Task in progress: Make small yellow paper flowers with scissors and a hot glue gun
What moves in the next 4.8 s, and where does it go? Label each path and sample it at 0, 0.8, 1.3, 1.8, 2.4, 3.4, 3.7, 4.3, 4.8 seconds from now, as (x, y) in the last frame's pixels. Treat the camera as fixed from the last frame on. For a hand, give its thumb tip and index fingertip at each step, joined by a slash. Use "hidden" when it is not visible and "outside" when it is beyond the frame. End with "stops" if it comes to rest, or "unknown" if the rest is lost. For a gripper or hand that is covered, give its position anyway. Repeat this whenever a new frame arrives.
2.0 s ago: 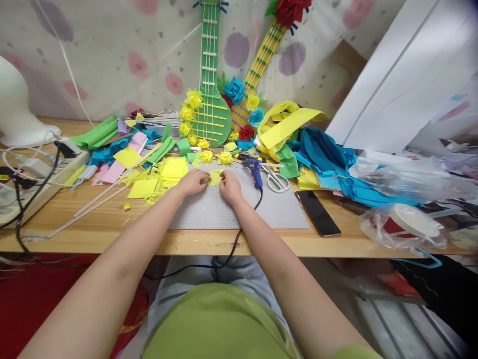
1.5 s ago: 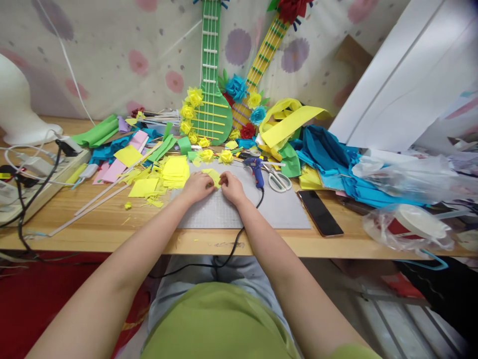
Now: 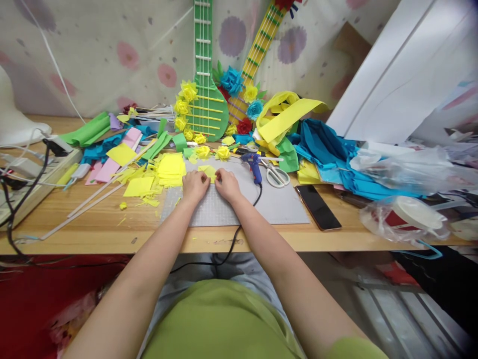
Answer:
left hand: (209, 179)/(207, 181) (201, 179)/(205, 177) (209, 181)/(208, 182) (198, 182)/(201, 178) (199, 184)/(200, 184) (201, 182)/(199, 183) (201, 182)/(204, 181) (201, 181)/(203, 181) (196, 174)/(197, 170)

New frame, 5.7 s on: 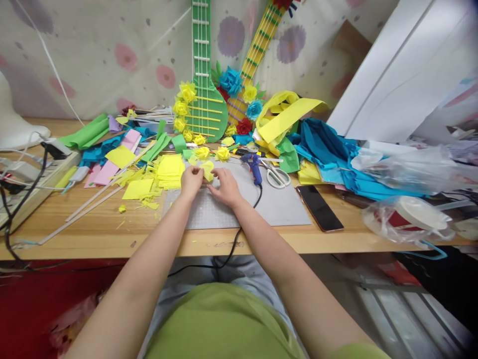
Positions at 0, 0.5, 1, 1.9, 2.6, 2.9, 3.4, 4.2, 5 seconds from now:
yellow paper piece: (208, 171) (211, 176) (213, 180) (211, 179) (210, 180) (210, 180) (210, 180) (212, 180) (214, 181)
left hand: (202, 171)/(203, 171) (210, 184)/(210, 175) (204, 183)/(209, 177) (204, 183)/(201, 174) (203, 182)/(202, 177) (204, 182)/(203, 177) (203, 182)/(204, 178) (203, 184)/(204, 182) (210, 180)/(208, 180)
right hand: (212, 184)/(211, 174) (221, 180)/(215, 173) (225, 183)/(218, 176) (220, 182)/(219, 177) stops

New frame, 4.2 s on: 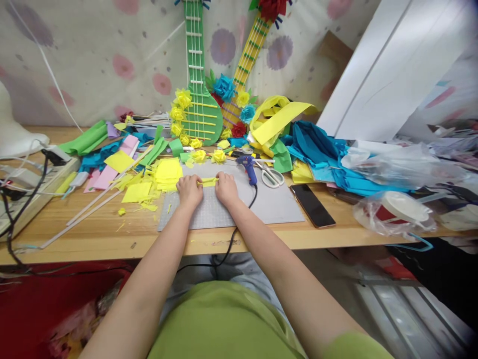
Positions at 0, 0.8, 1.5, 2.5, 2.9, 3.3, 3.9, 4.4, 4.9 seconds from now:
left hand: (200, 185)/(201, 183) (207, 181)/(205, 181) (207, 183)/(208, 183) (201, 189)/(204, 186) (201, 185)/(202, 184) (204, 187)/(202, 186) (214, 183)/(209, 181) (214, 184)/(210, 181) (211, 184)/(211, 177)
right hand: (219, 181)/(216, 178) (218, 181)/(216, 175) (218, 184)/(214, 181) (214, 185)/(213, 186) (215, 186)/(213, 183) (216, 186)/(214, 179) (216, 175)/(223, 170) (218, 173)/(227, 169) (219, 173)/(229, 169)

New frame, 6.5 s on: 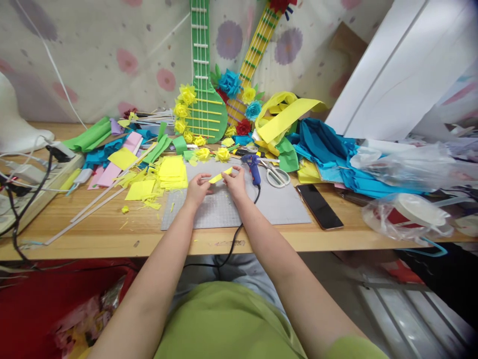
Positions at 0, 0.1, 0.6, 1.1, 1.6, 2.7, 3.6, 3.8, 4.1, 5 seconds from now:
left hand: (213, 180)/(211, 176) (213, 176)/(214, 178) (222, 185)/(218, 187) (225, 182)/(221, 185) (223, 187)/(220, 188) (226, 181)/(222, 185) (223, 181)/(218, 186) (219, 183)/(214, 187) (214, 183)/(209, 188) (209, 177)/(203, 176)

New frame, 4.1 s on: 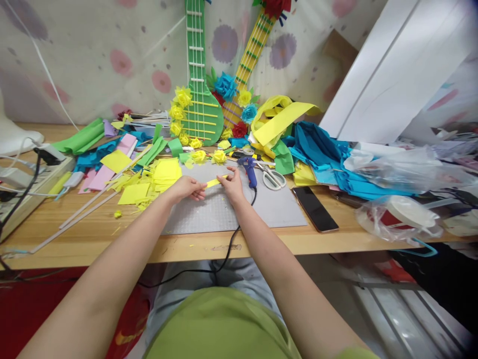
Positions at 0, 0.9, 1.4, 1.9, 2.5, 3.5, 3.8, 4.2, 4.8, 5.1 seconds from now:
yellow paper piece: (214, 182) (211, 182) (203, 170) stops
yellow paper square: hidden hidden hidden hidden (167, 166) (219, 181) (216, 182) (185, 170) (122, 164) (122, 164)
left hand: (210, 186)/(205, 192) (205, 180)/(199, 179) (182, 156)/(177, 150) (167, 180)/(168, 171) (162, 172)/(163, 166) (207, 190)/(212, 177) (202, 187)/(207, 179) (170, 174)/(171, 165) (200, 185)/(204, 176) (202, 192)/(208, 182)
right hand: (217, 176)/(226, 169) (219, 175)/(221, 172) (221, 184)/(224, 180) (223, 184)/(225, 182) (226, 181)/(226, 180) (231, 192)/(225, 177) (225, 192)/(221, 182) (224, 191)/(221, 191) (226, 188)/(222, 183) (227, 190)/(223, 189)

